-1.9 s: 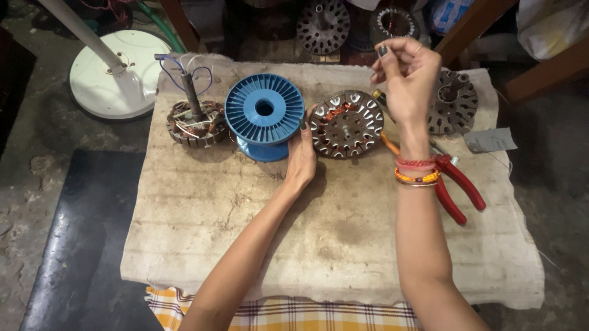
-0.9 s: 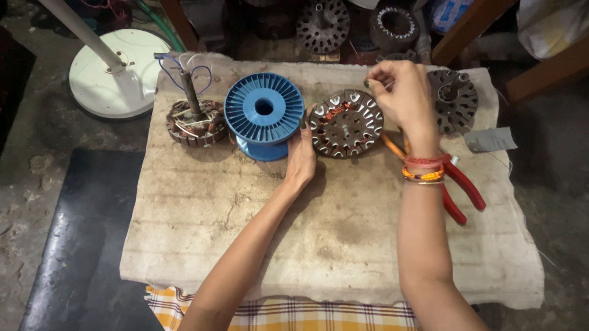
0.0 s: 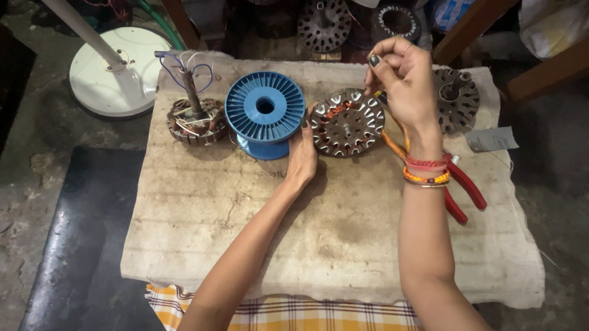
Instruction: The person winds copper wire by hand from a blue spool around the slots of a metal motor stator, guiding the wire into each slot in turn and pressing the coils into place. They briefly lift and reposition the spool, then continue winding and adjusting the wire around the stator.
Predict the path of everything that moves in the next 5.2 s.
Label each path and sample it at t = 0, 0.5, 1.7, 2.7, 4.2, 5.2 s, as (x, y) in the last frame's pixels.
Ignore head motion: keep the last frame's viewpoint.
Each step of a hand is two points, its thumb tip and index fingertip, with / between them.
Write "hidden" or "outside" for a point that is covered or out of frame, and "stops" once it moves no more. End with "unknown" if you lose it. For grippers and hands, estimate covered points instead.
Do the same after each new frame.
thin copper wire: (367, 68) (354, 93) (346, 77) (334, 113) (350, 115) (343, 80)
right hand: (373, 58)/(369, 57) (357, 99)/(355, 84) (352, 65)/(347, 59) (349, 130)/(334, 105) (360, 115)/(352, 107) (350, 74)/(344, 67)

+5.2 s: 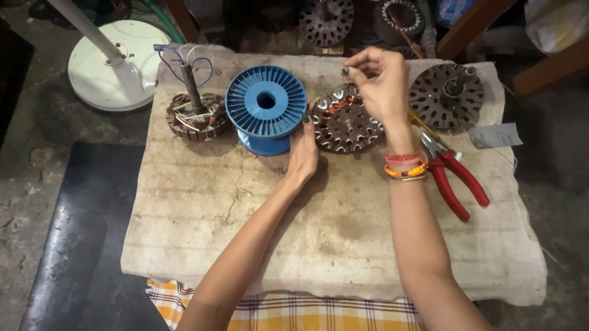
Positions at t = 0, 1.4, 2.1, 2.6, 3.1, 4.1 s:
thin copper wire: (345, 74) (342, 99) (352, 101) (369, 82) (370, 75) (350, 75)
right hand: (352, 68)/(347, 61) (351, 112)/(344, 90) (363, 103)/(357, 96) (378, 74)/(374, 73) (383, 71)/(376, 66) (359, 69)/(354, 65)

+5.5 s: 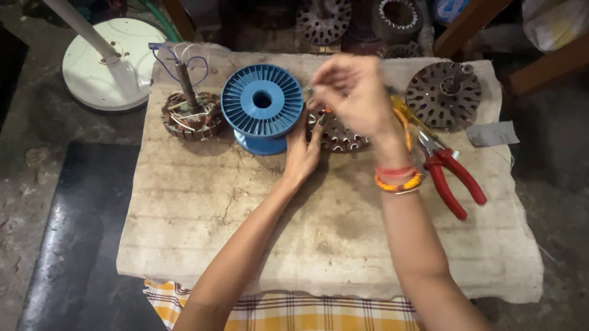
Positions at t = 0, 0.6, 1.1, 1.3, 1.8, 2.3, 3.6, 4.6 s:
thin copper wire: (310, 90) (303, 110) (337, 109) (357, 98) (369, 80) (352, 70) (344, 103) (367, 77)
right hand: (316, 87)/(311, 83) (314, 115)/(302, 105) (348, 108)/(339, 99) (364, 96)/(360, 86) (376, 76)/(373, 69) (359, 61)/(352, 58) (350, 109)/(346, 92) (377, 75)/(375, 72)

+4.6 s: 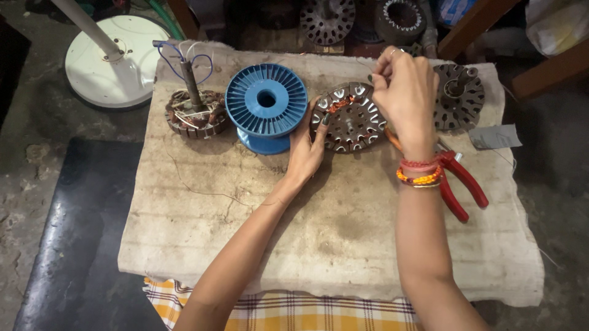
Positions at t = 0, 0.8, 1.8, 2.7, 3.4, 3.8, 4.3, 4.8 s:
thin copper wire: (370, 78) (344, 59) (307, 100) (358, 95) (364, 68) (348, 69) (352, 72) (328, 77)
right hand: (380, 77)/(378, 73) (352, 58)/(350, 54) (312, 103)/(306, 94) (374, 95)/(361, 90) (375, 63)/(365, 58) (358, 63)/(353, 61) (365, 67)/(356, 62) (344, 73)/(334, 72)

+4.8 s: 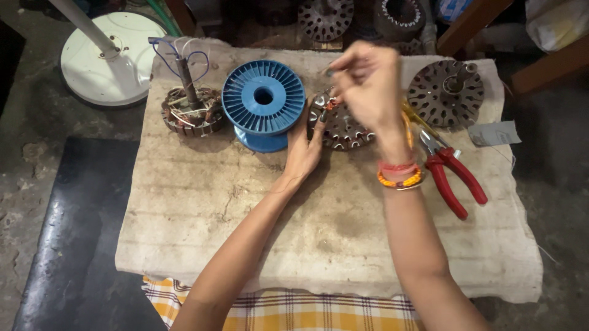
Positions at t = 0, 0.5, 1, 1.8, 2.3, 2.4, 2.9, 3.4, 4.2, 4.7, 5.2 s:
thin copper wire: (327, 74) (329, 95) (349, 98) (358, 63) (355, 57) (352, 58) (321, 86) (335, 94) (371, 86) (372, 82) (370, 80)
right hand: (342, 70)/(332, 69) (332, 106)/(326, 75) (358, 97)/(353, 90) (367, 56)/(361, 55) (366, 50)/(362, 49) (362, 53)/(359, 52) (331, 82)/(324, 79) (346, 97)/(337, 86) (383, 89)/(373, 82) (382, 84)/(375, 78) (379, 84)/(374, 74)

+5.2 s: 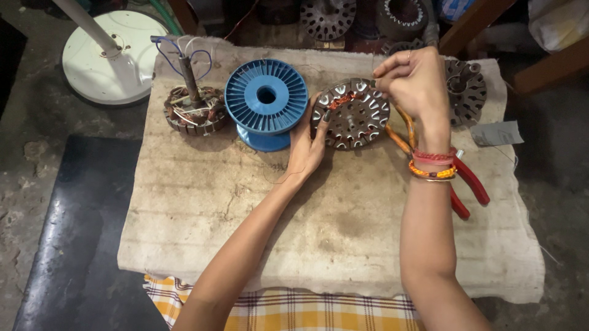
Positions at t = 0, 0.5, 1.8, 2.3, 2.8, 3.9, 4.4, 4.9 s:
thin copper wire: (372, 80) (375, 74) (360, 60) (344, 77) (339, 73) (328, 102) (355, 97) (372, 76)
right hand: (381, 84)/(376, 74) (384, 69)/(381, 62) (374, 55)/(368, 44) (349, 75)/(347, 68) (345, 71)/(342, 63) (341, 105)/(336, 96) (365, 99)/(359, 90) (387, 73)/(374, 65)

